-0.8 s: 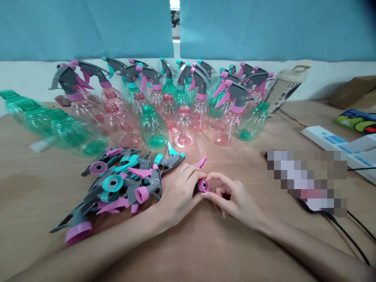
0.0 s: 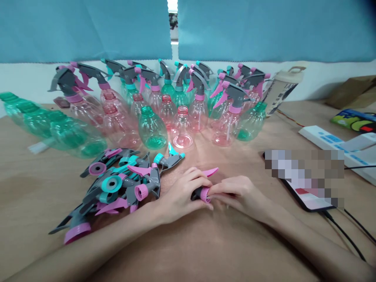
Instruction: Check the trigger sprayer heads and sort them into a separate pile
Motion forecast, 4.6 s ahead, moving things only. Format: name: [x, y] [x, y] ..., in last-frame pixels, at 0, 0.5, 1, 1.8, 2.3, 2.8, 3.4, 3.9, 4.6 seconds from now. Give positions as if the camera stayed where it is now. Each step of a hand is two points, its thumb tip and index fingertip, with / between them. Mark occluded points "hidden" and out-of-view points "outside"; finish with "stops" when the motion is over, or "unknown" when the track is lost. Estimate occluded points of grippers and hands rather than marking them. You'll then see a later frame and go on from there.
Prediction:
grey and pink trigger sprayer head: [200, 190] [196, 177] [200, 187] [201, 187] [204, 190] [205, 187] [210, 190] [209, 190] [205, 187]
left hand: [215, 209]/[215, 193] [208, 188]/[207, 175] [216, 201]/[212, 181] [217, 203]/[214, 180] [215, 201]/[213, 187] [211, 193]/[214, 188] [217, 202]/[221, 183] [214, 200]/[215, 195] [216, 201]/[213, 181]
right hand: [213, 197]/[206, 198] [222, 190]/[216, 193] [215, 195]/[208, 194] [215, 194]/[211, 191] [217, 202]/[215, 197] [216, 197]/[213, 191] [218, 203]/[219, 200] [219, 209]/[219, 211] [216, 192]/[220, 186]

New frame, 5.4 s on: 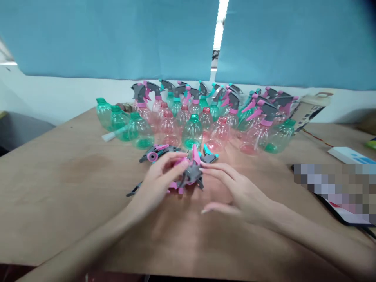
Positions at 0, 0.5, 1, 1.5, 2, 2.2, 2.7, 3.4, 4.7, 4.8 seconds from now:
grey and pink trigger sprayer head: [192, 172] [190, 179] [192, 202] [197, 207] [198, 189] [205, 191] [227, 196] [219, 197] [208, 186] [207, 186]
grey and teal trigger sprayer head: [208, 156] [201, 160] [196, 171] [203, 166] stops
grey and pink trigger sprayer head: [182, 177] [182, 177] [175, 183] [175, 185] [180, 192] [178, 189] [173, 180] stops
grey and teal trigger sprayer head: [165, 167] [165, 167] [158, 176] [153, 184] [148, 183] stops
white ring gasket: [210, 181] [190, 181] [194, 182] [198, 183] [204, 184] [213, 182] [228, 179] [209, 185] hidden hidden
left hand: [188, 162]/[190, 158] [149, 158]/[149, 151] [169, 188]/[174, 169] [168, 194]/[166, 159] [177, 183]/[176, 164] [194, 188]/[195, 175] [225, 195]/[221, 198] [218, 195]/[215, 183] [206, 194]/[211, 190] [208, 193]/[212, 188]
right hand: [205, 212]/[200, 172] [196, 179]/[198, 158] [199, 218]/[200, 190] [192, 240]/[184, 206] [202, 194]/[197, 188] [212, 189]/[205, 189] [228, 184]/[218, 182] [216, 192]/[199, 171] [216, 182]/[224, 180] [216, 183]/[220, 178]

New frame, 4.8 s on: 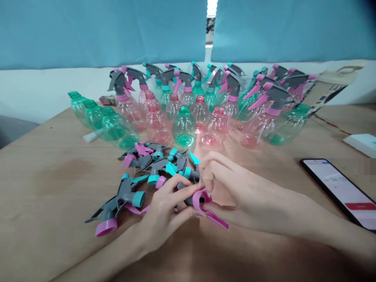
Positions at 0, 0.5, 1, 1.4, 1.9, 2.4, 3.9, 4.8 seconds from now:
grey and pink trigger sprayer head: [197, 201] [200, 207] [200, 206] [195, 199] [196, 199] [198, 201] [196, 202] [215, 201]
white ring gasket: hidden hidden [205, 205] [201, 199] hidden hidden [204, 196] [224, 202]
left hand: [200, 207]/[204, 199] [203, 213]/[210, 197] [204, 211]/[208, 199] [198, 203]/[201, 190] [194, 203]/[202, 189] [197, 203]/[204, 193] [201, 204]/[204, 192] [223, 205]/[218, 198]
right hand: [208, 199]/[212, 197] [208, 218]/[190, 190] [210, 218]/[188, 193] [202, 209]/[188, 187] [213, 213]/[185, 193] [216, 209]/[186, 198] [221, 202]/[214, 211] [231, 195]/[241, 205]

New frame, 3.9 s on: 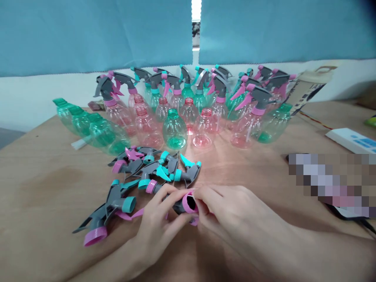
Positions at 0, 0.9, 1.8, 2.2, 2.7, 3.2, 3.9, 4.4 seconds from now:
grey and pink trigger sprayer head: [185, 204] [205, 203] [204, 207] [206, 209] stops
white ring gasket: [192, 198] [211, 203] [209, 207] [212, 208] [213, 209] [212, 208] [213, 209] hidden
left hand: [190, 206]/[193, 194] [213, 205]/[207, 199] [211, 212]/[205, 199] [213, 217]/[211, 201] [212, 219]/[213, 208] [214, 218]/[212, 208] [218, 221]/[212, 202] [215, 217]/[211, 199]
right hand: [208, 203]/[202, 212] [217, 196]/[227, 205] [220, 204]/[215, 212] [223, 213]/[213, 209] [223, 218]/[201, 203] [222, 217]/[207, 207] [225, 200]/[216, 209] [222, 203]/[217, 212]

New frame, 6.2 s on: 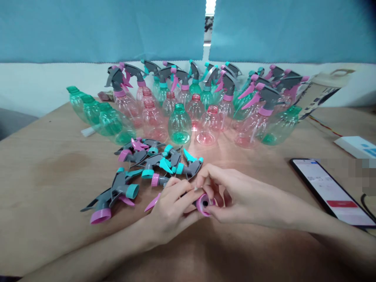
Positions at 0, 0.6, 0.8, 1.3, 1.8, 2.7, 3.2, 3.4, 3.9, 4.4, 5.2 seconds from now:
grey and pink trigger sprayer head: [202, 204] [201, 204] [201, 203] [199, 204] [199, 202] [254, 158] [265, 166] [272, 166] stops
grey and teal trigger sprayer head: [192, 166] [192, 166] [192, 166] [192, 166] [192, 166] [192, 169] [193, 169] [193, 169] [196, 188] [197, 185] [200, 188]
white ring gasket: [205, 203] [204, 203] [205, 203] [204, 202] [205, 199] [255, 156] hidden hidden hidden hidden hidden
left hand: [207, 208]/[206, 196] [209, 209]/[206, 196] [208, 208]/[207, 194] [208, 209]/[203, 199] [207, 205]/[205, 194] [195, 183]/[194, 167] [185, 175]/[182, 167] [190, 177]/[186, 169] [202, 199]/[200, 181] [200, 194]/[205, 174] [201, 198]/[203, 185]
right hand: [211, 212]/[200, 196] [207, 208]/[200, 194] [209, 202]/[203, 188] [216, 202]/[215, 210] [218, 206]/[215, 207] [252, 161]/[252, 162] [257, 159]/[263, 155] [241, 161]/[243, 148] [197, 215]/[189, 194] [208, 185]/[211, 181] [210, 196]/[207, 191]

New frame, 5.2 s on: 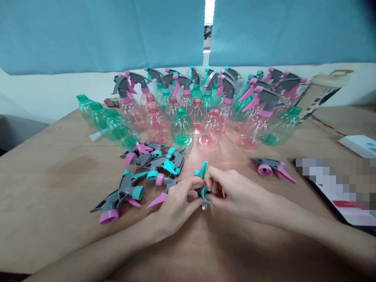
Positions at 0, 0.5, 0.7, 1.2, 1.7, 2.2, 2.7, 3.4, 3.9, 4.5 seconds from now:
grey and teal trigger sprayer head: [203, 189] [201, 188] [201, 188] [200, 188] [201, 189] [198, 188] [195, 181] [197, 185] [198, 186] [201, 190]
white ring gasket: hidden hidden hidden hidden hidden hidden [216, 168] [215, 174] [208, 185] [205, 191]
left hand: [205, 198]/[206, 186] [205, 197]/[206, 187] [205, 198]/[207, 190] [203, 201]/[210, 192] [200, 203]/[208, 195] [202, 197]/[206, 187] [199, 187]/[199, 178] [200, 192]/[203, 183] [201, 194]/[205, 183] [203, 196]/[205, 184]
right hand: [214, 196]/[211, 191] [212, 197]/[212, 193] [214, 198]/[213, 194] [214, 199]/[214, 193] [213, 199]/[208, 197] [215, 190]/[208, 187] [221, 167]/[215, 169] [220, 171]/[217, 177] [210, 183]/[208, 186] [209, 187]/[203, 193]

